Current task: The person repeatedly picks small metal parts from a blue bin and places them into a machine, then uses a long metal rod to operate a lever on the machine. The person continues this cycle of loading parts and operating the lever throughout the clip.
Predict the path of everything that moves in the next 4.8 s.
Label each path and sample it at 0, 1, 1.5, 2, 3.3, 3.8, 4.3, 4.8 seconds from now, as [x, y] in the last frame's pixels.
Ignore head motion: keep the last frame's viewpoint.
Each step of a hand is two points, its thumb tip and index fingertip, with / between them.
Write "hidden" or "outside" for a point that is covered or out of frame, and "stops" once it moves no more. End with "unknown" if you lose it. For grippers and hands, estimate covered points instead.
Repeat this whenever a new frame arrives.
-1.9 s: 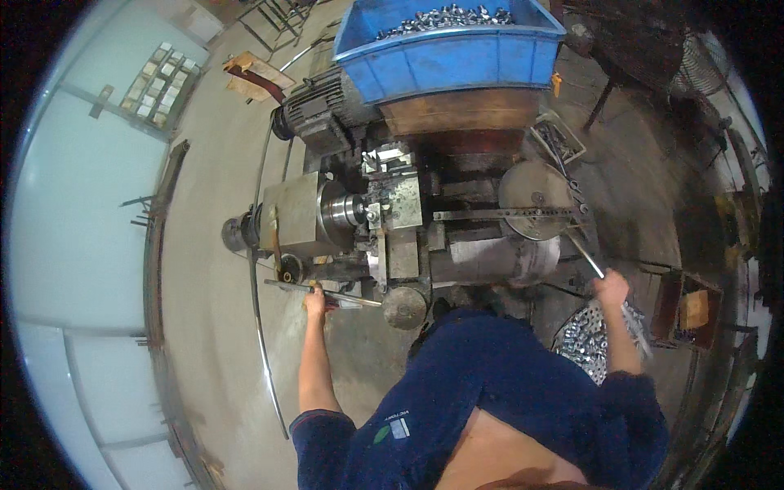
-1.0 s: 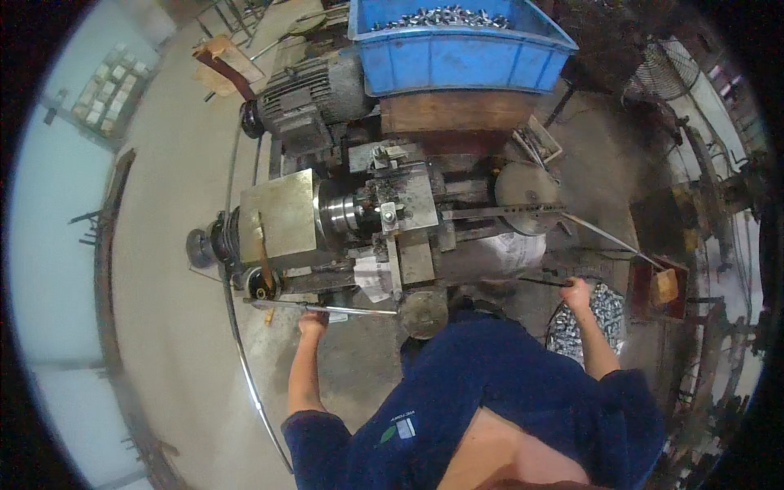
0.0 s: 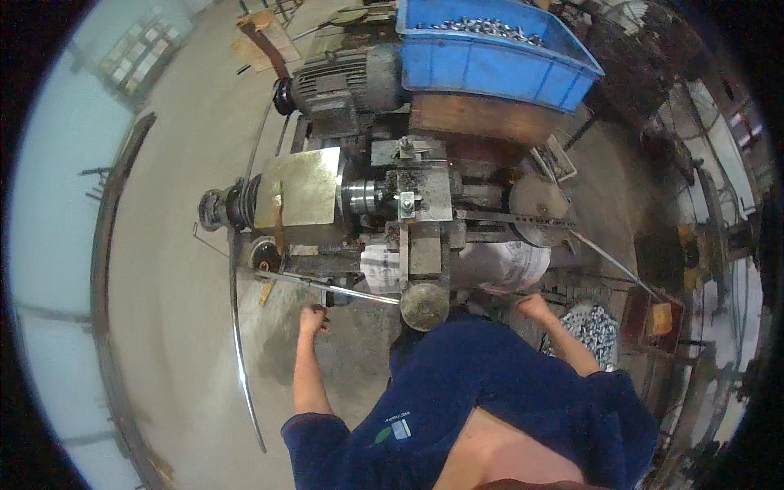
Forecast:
long curved steel clamping lever: [236, 331] [238, 331] [272, 338] [260, 297] [247, 294] [256, 296] [257, 300] [260, 306]
small shiny metal part: [387, 196] [386, 194] [384, 195] [457, 54] hidden hidden hidden hidden
small shiny metal part: hidden hidden hidden hidden [588, 308] [583, 311] [578, 291] [393, 191]
left hand: [323, 310]/[322, 308] [231, 366]/[244, 376] [278, 374]/[290, 380] [283, 352]/[274, 353] [259, 322]/[257, 323] [266, 325]/[265, 327] [270, 327]/[270, 329] [281, 334]/[270, 334]
right hand: [518, 307]/[519, 306] [394, 209]/[390, 201] [387, 210]/[391, 201] [458, 94]/[448, 77] [585, 313]/[591, 311] [580, 308]/[583, 309] [576, 293]/[576, 296] [405, 209]/[400, 198]

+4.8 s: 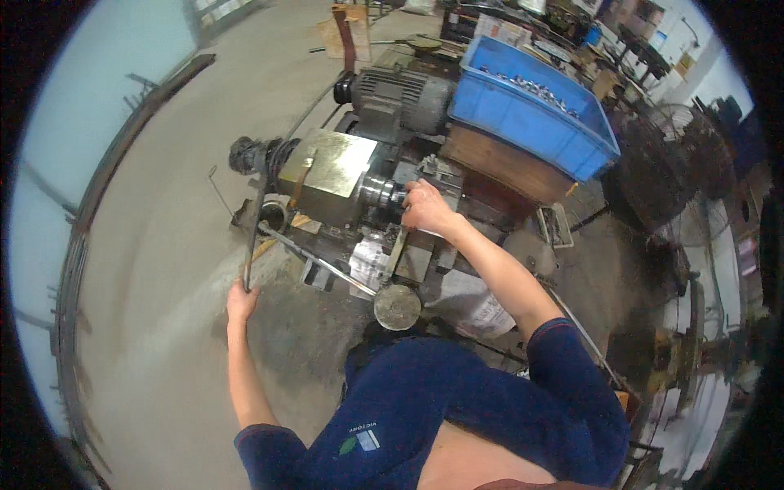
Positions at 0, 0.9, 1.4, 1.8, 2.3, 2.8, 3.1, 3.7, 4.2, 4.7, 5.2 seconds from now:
long curved steel clamping lever: [250, 251] [258, 276] [233, 271] [228, 269] [216, 266] [202, 266] stops
left hand: [254, 289]/[244, 286] [250, 335]/[249, 334] [214, 314]/[209, 312] [210, 312]/[205, 311] [191, 308]/[187, 302] [303, 264]/[308, 257] [322, 261]/[325, 263] [312, 256]/[312, 256] [323, 260]/[321, 262] [328, 262]/[327, 262] [336, 255]/[337, 254]
right hand: [411, 215]/[410, 205] [401, 190]/[404, 186] [416, 192]/[421, 194] [411, 186]/[417, 189] [408, 202]/[409, 190] [450, 391]/[451, 388] [408, 427]/[417, 422] [395, 410]/[392, 407] [443, 379]/[445, 380] [448, 340]/[449, 339] [449, 333]/[454, 322]

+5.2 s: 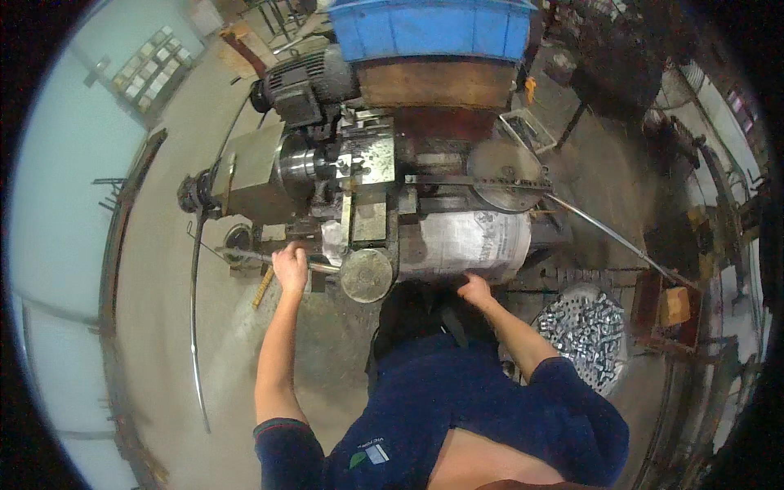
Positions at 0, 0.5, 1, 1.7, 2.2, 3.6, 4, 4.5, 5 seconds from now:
steel feed lever on a large disc: [616, 238] [616, 238] [621, 240] [605, 276] [602, 283] [614, 214] stops
left hand: [299, 249]/[302, 248] [302, 252]/[303, 247] [295, 243]/[297, 239] [270, 262]/[273, 257] [288, 287]/[285, 276] [296, 282]/[284, 282] [305, 286]/[294, 286] [215, 293]/[210, 289] [203, 331]/[199, 339]
right hand: [461, 290]/[464, 277] [502, 285]/[497, 263] [614, 248]/[622, 232] [600, 286]/[609, 280] [596, 293]/[605, 284] [588, 232]/[599, 210] [559, 231]/[562, 215] [373, 162]/[365, 149] [335, 178]/[335, 170]

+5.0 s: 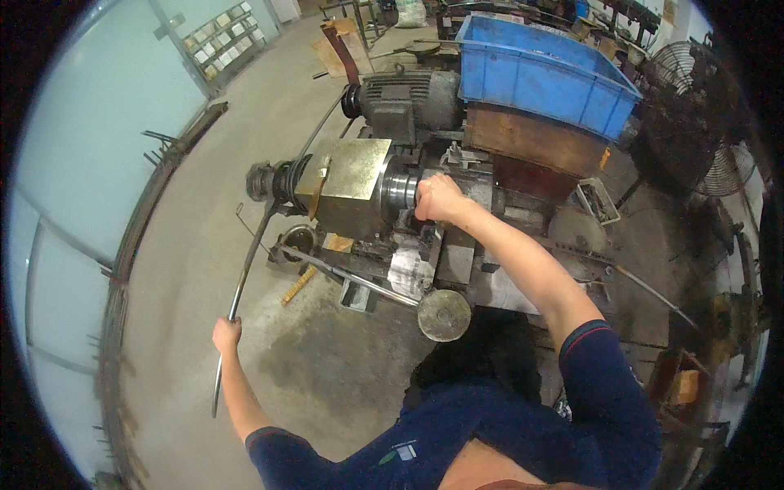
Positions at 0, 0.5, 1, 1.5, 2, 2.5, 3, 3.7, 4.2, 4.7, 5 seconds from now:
long curved steel clamping lever: [236, 300] [258, 299] [273, 289] [270, 262] [258, 251] [271, 287] [276, 294] [277, 304] [238, 290] [244, 306] [244, 306]
small shiny metal part: [420, 192] [417, 193] [470, 169] hidden hidden hidden hidden hidden hidden hidden hidden
small shiny metal part: hidden hidden hidden hidden [617, 373] [625, 342] [439, 184] [421, 193] [425, 185] [430, 195] [430, 195]
left hand: [239, 320]/[233, 326] [266, 337]/[259, 339] [281, 333]/[277, 330] [278, 296]/[274, 297] [271, 293]/[269, 296] [280, 301]/[278, 301] [286, 334]/[271, 323] [285, 345]/[276, 347] [222, 325]/[219, 323] [352, 308]/[343, 297] [324, 283]/[319, 282]
right hand: [427, 209]/[428, 201] [422, 212]/[423, 203] [474, 176]/[478, 170] [585, 186]/[580, 154] [608, 382]/[610, 380] [614, 355]/[618, 344] [450, 218]/[447, 205] [428, 204]/[428, 199] [423, 195]/[430, 192] [586, 255]/[587, 245] [632, 287]/[635, 276]

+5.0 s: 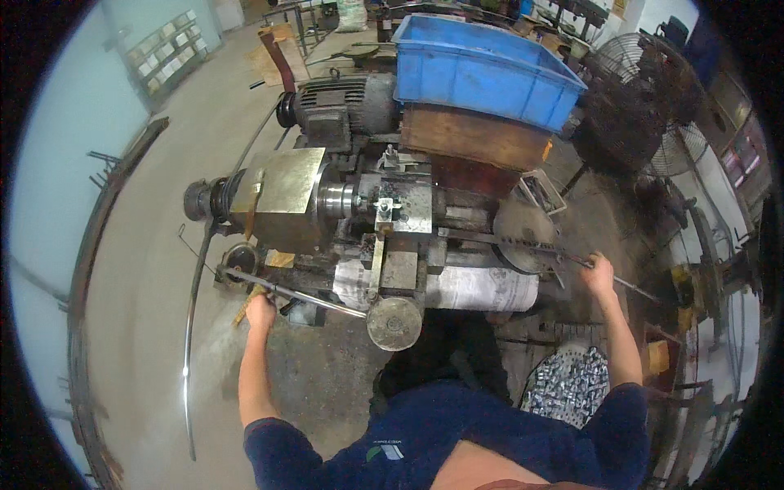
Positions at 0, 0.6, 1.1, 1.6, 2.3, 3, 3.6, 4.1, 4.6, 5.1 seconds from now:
long curved steel clamping lever: [190, 325] [190, 325] [190, 325] [190, 325] [190, 325] [190, 325] [206, 324] [220, 315] [220, 306] [216, 288]
steel feed lever on a large disc: [615, 278] [594, 321] [577, 349] [604, 317] [612, 272] stops
small shiny metal part: [366, 202] [366, 202] [366, 202] [366, 202] [366, 202] [366, 202] [353, 201] [404, 179] [507, 45] hidden
left hand: [270, 301]/[265, 300] [380, 279]/[388, 255] unknown
right hand: [586, 273]/[588, 262] [586, 325]/[593, 318] [568, 362]/[579, 352] [600, 321]/[609, 309] [553, 324]/[557, 306] [544, 289]/[543, 273] [363, 224]/[363, 212] [416, 201]/[415, 195] [503, 64]/[492, 30] [605, 169]/[604, 146]

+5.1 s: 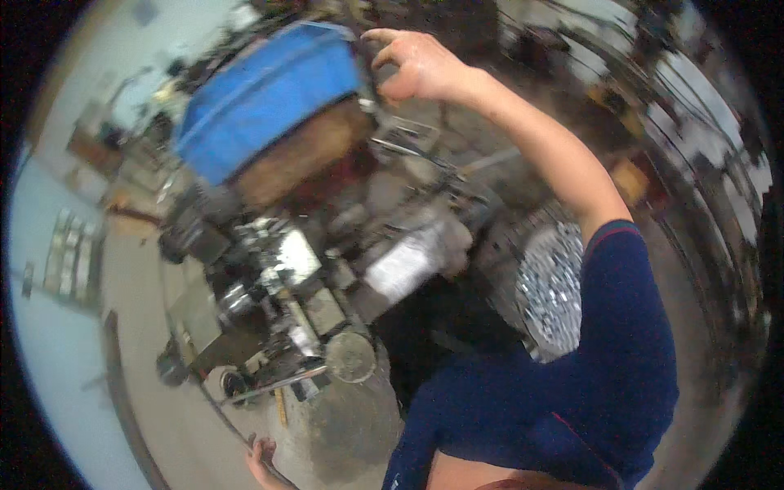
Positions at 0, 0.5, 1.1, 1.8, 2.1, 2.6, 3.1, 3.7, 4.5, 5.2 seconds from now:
long curved steel clamping lever: [230, 424] [225, 417] [226, 424] [254, 451] [254, 451] [254, 451] [258, 447] [228, 455] [248, 462] [248, 462]
steel feed lever on a large disc: [492, 159] [492, 159] [492, 159] [492, 159] [492, 159] [492, 159] [492, 159] [492, 159] [506, 155] [537, 224]
small shiny metal part: hidden [559, 226] [544, 229] [333, 324] [348, 322] [264, 260] [270, 265] stops
left hand: [254, 443]/[254, 436] [254, 443]/[259, 437] [263, 448]/[258, 451] [338, 330]/[355, 325] [348, 334]/[352, 343] [260, 460]/[250, 455] [293, 465]/[290, 471] [244, 482]/[240, 482] [295, 400]/[286, 399] [249, 383]/[260, 384]
right hand: [399, 86]/[385, 66] [559, 232]/[561, 228] [540, 240]/[546, 237] [382, 355]/[381, 348] [382, 357]/[372, 343] [280, 294]/[272, 287] [262, 290]/[262, 282] [260, 289]/[258, 282] [489, 164]/[484, 151] [530, 226]/[533, 216]

